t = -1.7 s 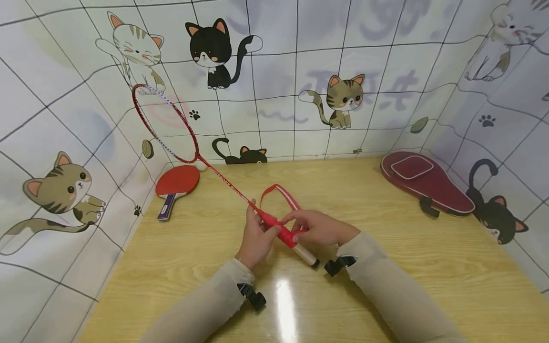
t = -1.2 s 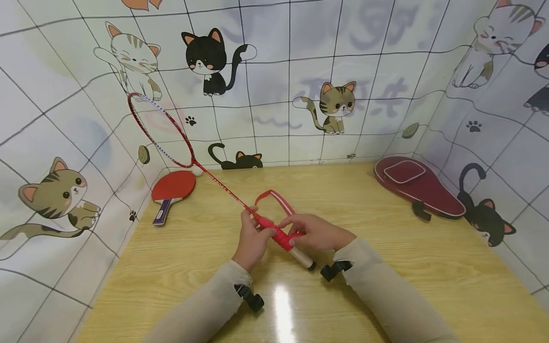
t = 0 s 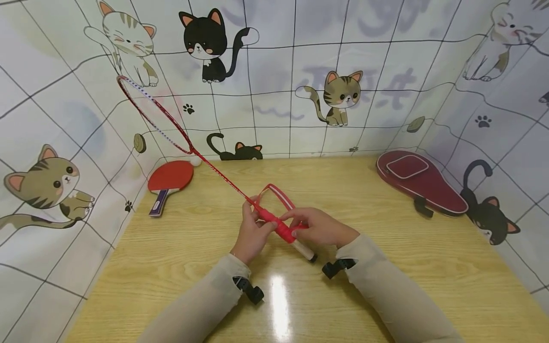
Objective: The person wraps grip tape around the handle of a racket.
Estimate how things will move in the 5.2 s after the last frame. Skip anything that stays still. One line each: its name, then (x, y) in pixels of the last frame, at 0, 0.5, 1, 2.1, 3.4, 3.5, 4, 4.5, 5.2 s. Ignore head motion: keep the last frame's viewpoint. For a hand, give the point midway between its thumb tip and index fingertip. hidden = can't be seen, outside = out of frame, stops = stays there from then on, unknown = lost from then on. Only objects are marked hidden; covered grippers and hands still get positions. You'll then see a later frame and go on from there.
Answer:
red grip tape: (291, 208) (290, 207) (288, 207) (290, 209) (283, 228) stops

